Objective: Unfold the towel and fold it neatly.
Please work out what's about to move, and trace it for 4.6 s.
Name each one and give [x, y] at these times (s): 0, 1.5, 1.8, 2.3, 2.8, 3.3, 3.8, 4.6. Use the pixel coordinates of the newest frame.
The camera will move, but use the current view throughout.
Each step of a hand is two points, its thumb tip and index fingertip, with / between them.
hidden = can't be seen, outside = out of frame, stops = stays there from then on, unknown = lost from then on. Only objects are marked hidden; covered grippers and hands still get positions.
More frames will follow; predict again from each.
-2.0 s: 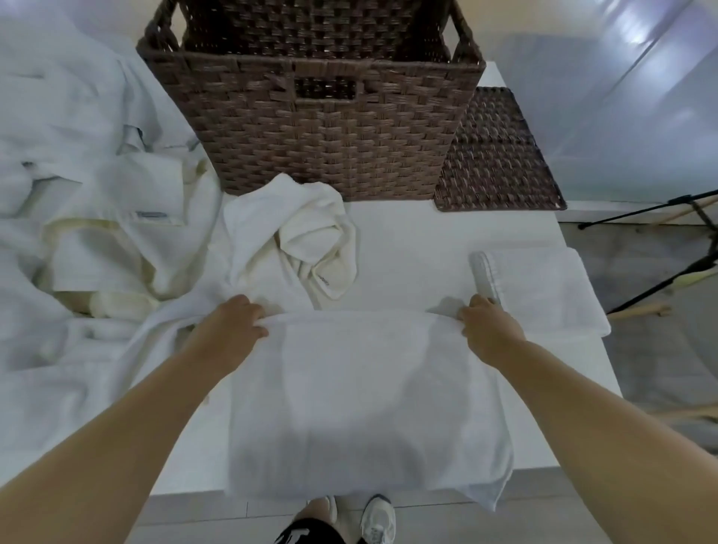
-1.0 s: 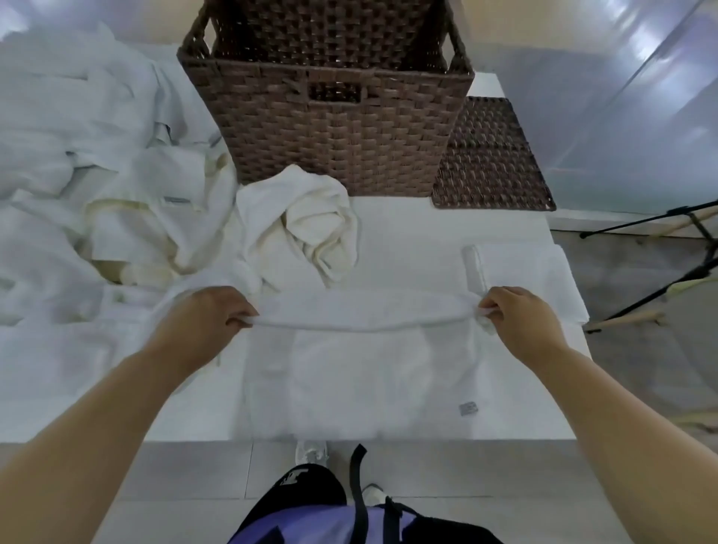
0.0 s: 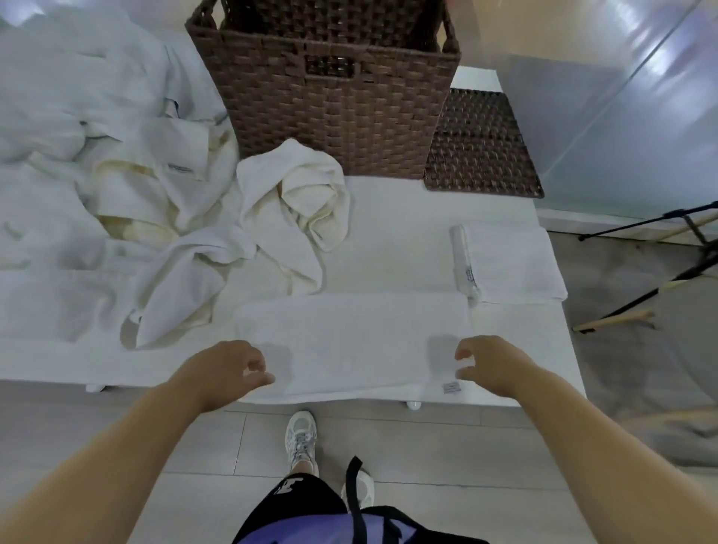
white towel with small label: [357, 345] [341, 323] [370, 306] [372, 315] [386, 283] [408, 235] [395, 303] [393, 306]
left hand: [275, 373]/[266, 372] [317, 297]/[332, 291] [338, 288]/[336, 291] [336, 291]/[323, 287] [350, 263]/[350, 242] [369, 230]/[375, 213] [367, 253]/[346, 229] [363, 328]/[344, 314]
right hand: [456, 370]/[455, 355] [371, 328]/[387, 281] [399, 298]/[410, 264] [403, 323]/[412, 324] [424, 297]/[431, 255] [448, 252]/[464, 234] [446, 260]/[463, 247] [424, 333]/[436, 331]

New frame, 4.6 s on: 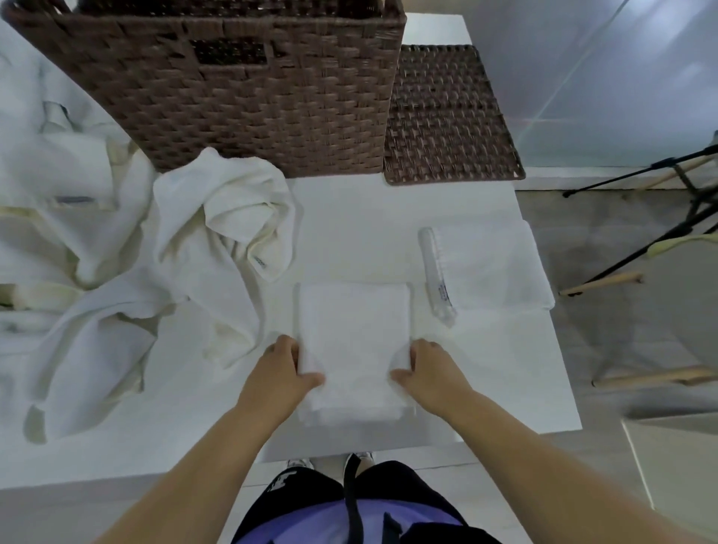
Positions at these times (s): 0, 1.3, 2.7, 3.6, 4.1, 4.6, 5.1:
white towel with small label: [355, 350] [377, 287] [480, 268] [498, 263] stops
cream towel: [222, 236] [222, 236] [222, 236] [222, 236] [215, 242] [217, 209] [272, 291]
left hand: [323, 375]/[300, 362] [353, 324]/[325, 316] [431, 244]/[420, 227] [163, 277]/[149, 262] [168, 235]/[166, 236] [97, 141]/[107, 133] [204, 235]/[204, 240]
right hand: [395, 369]/[409, 366] [404, 258]/[400, 219] [532, 266]/[548, 259] [270, 250]/[282, 222] [252, 213]/[251, 211] [346, 151]/[333, 118] [360, 269]/[368, 261]

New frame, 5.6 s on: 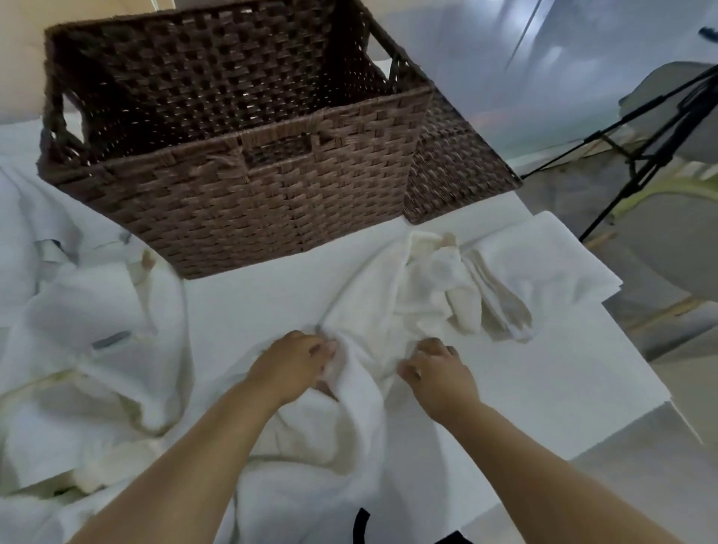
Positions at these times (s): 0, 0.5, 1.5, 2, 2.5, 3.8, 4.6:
cream towel: [365, 365] [386, 373] [386, 392] [441, 421] [498, 537] outside outside
left hand: [332, 342]/[330, 362] [359, 373]/[342, 365] [304, 371]/[299, 347] [292, 425]/[300, 435] outside outside outside
right hand: [398, 363]/[405, 367] [431, 378]/[441, 381] [474, 233]/[476, 222] [560, 281]/[620, 302] outside outside [667, 341]/[655, 346]

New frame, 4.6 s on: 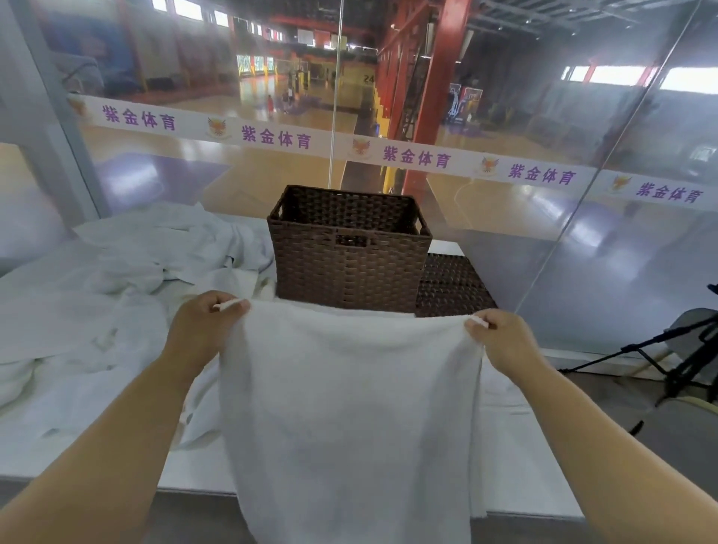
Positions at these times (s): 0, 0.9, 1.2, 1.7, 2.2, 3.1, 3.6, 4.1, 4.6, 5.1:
cream towel: [353, 415] [339, 382] [339, 382] [354, 380] [356, 379] [377, 306] [364, 352] [364, 352] [361, 358] [359, 345]
left hand: [247, 301]/[245, 308] [292, 314]/[295, 310] [310, 385]/[311, 384] [324, 441]/[323, 423] [305, 439]/[303, 443] [319, 264]/[327, 276] [317, 399]/[329, 391] [322, 393]/[318, 398] [336, 392]/[327, 397] [315, 367]/[313, 367]
right hand: [465, 320]/[464, 325] [406, 323]/[418, 320] [380, 400]/[387, 388] [394, 436]/[392, 419] [385, 461]/[387, 439] [452, 274]/[436, 276] [417, 394]/[409, 396] [403, 413]/[407, 399] [405, 412]/[409, 399] [415, 364]/[414, 367]

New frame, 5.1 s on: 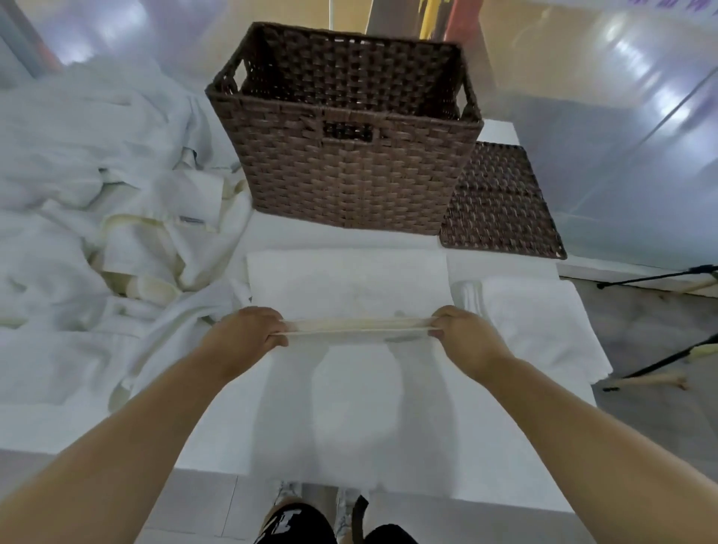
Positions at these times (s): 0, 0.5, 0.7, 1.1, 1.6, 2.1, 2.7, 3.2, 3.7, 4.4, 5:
cream towel: [353, 297] [361, 268] [344, 277] [303, 428] [344, 341] [344, 329] [347, 387] [362, 368] [355, 358] [350, 346] [362, 347]
left hand: [290, 330]/[289, 327] [259, 199]/[219, 202] [215, 168]/[181, 162] [131, 332]/[114, 328] [198, 195]/[212, 210] [235, 356]/[241, 361] [258, 351]/[261, 355] [300, 323]/[293, 323] [306, 297]/[298, 299] [316, 325]/[309, 330] [338, 321]/[320, 320]
right hand: [430, 325]/[428, 325] [491, 174]/[507, 194] [523, 140]/[552, 169] [515, 398]/[535, 395] [523, 253]/[512, 248] [461, 370]/[455, 370] [442, 388]/[441, 394] [433, 345]/[430, 341] [428, 325]/[433, 322] [390, 322]/[373, 294] [391, 348]/[415, 344]

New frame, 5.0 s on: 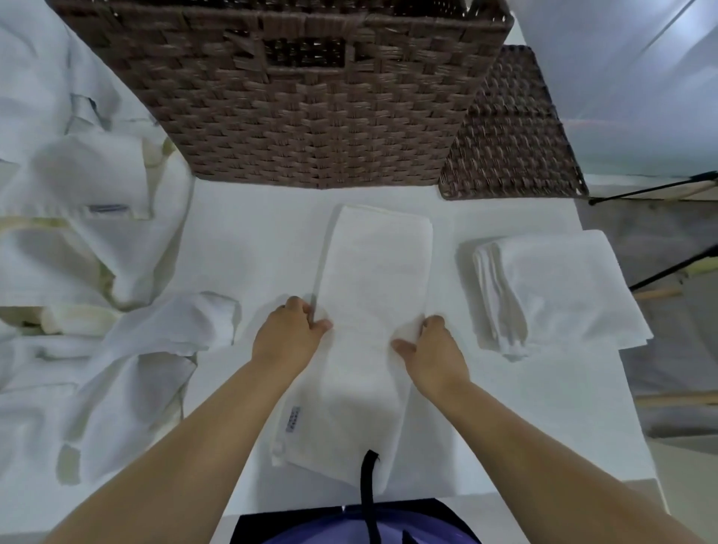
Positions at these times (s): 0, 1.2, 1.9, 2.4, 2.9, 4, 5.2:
cream towel: [361, 342] [426, 335] [389, 357] [430, 318] [430, 322] [343, 336] hidden
white towel: [135, 376] [135, 376] [135, 376] [135, 376] [135, 376] [136, 405] [155, 333]
left hand: [328, 315]/[307, 316] [352, 287]/[346, 266] [334, 358]/[341, 333] [369, 333]/[383, 301] [313, 345]/[309, 329] [18, 426]/[31, 373] outside
right hand: [396, 338]/[422, 326] [451, 298]/[473, 275] [407, 372]/[397, 343] [467, 344]/[445, 304] [411, 330]/[414, 299] [128, 377]/[133, 377] [224, 275]/[206, 316]

